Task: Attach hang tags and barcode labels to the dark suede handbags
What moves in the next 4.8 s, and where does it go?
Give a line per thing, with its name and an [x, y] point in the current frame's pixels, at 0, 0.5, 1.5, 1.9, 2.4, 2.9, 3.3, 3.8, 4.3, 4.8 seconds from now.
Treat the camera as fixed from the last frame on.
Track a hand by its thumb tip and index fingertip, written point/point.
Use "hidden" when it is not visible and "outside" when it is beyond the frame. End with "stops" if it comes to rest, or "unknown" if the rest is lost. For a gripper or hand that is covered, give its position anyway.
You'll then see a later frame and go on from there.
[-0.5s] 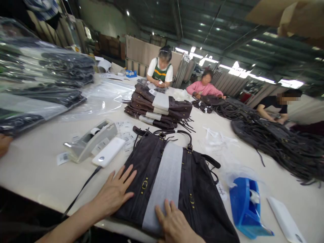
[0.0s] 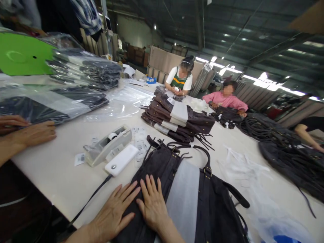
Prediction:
grey hang tag: hidden hidden hidden hidden hidden [140, 142] [140, 141] [140, 144] [149, 141] [163, 148]
left hand: [130, 209]/[139, 192] [140, 167]/[140, 164] [144, 142]/[141, 140] [146, 141]/[142, 141] unknown

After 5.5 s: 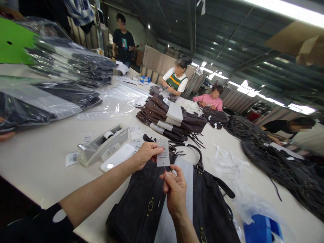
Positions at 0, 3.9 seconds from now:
left hand: [166, 149]/[162, 153] [172, 152]/[173, 151]
right hand: [167, 172]/[169, 167] [174, 157]/[172, 161]

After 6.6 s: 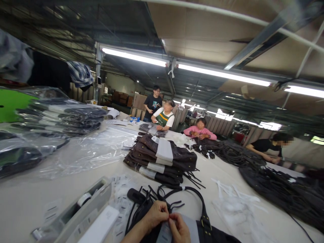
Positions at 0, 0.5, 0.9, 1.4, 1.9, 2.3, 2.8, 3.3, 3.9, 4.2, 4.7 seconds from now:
grey hang tag: [165, 234] [165, 237] [165, 239] [163, 241] [159, 237] [159, 238] [160, 239] [158, 237] stops
left hand: [167, 216]/[168, 218] [166, 215]/[164, 214] [165, 216]/[165, 217] [164, 219]/[165, 222] [163, 212]/[161, 214] [164, 213]/[161, 214] [165, 215]/[166, 216] [163, 216]/[164, 220] stops
right hand: [170, 218]/[168, 219] [169, 217]/[167, 219] [170, 218]/[169, 219] [170, 217]/[166, 218] [166, 210]/[167, 218] [168, 211]/[167, 218] [171, 211]/[170, 215] [167, 213]/[166, 219] stops

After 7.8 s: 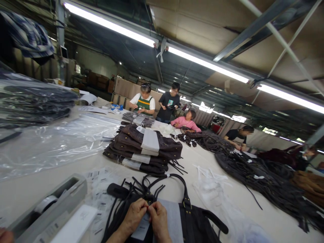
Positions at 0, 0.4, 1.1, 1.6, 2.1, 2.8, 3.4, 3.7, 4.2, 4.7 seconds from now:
grey hang tag: [142, 227] [141, 228] [141, 226] [141, 228] [146, 223] [143, 228] [133, 231] [130, 228] [132, 232] [134, 239]
left hand: [146, 208]/[146, 212] [146, 206]/[147, 210] [147, 207]/[147, 211] [148, 205]/[149, 210] [145, 212]/[146, 201] [141, 210]/[141, 196] [144, 214]/[143, 200] [141, 210]/[140, 198] [143, 214]/[142, 202] [143, 223]/[145, 211]
right hand: [150, 206]/[150, 212] [151, 206]/[150, 210] [151, 204]/[150, 211] [151, 204]/[150, 210] [155, 214]/[158, 206] [148, 225]/[151, 211] [150, 223]/[154, 212] [151, 237]/[145, 233] outside [160, 211]/[156, 206]

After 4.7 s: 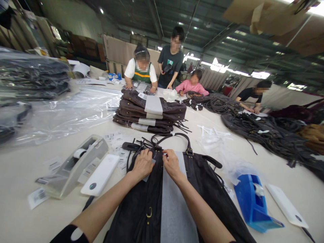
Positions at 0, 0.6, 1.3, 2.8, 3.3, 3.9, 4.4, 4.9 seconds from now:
dark suede handbag with white paper band: [176, 204] [176, 204] [175, 168] [176, 195] stops
white barcode label: [229, 192] [229, 192] [229, 192] [229, 192] [229, 192] [229, 192] [228, 183] [228, 184]
left hand: [153, 163]/[154, 156] [158, 158]/[158, 146] [158, 157]/[159, 146] [158, 155]/[156, 145] [157, 156]/[156, 146] [161, 169]/[163, 159] stops
right hand: [165, 155]/[162, 153] [175, 136]/[172, 133] [180, 117]/[179, 117] [163, 155]/[160, 150] [185, 174]/[182, 168] [231, 191]/[230, 188] [228, 187]/[228, 186] [228, 190]/[231, 190]

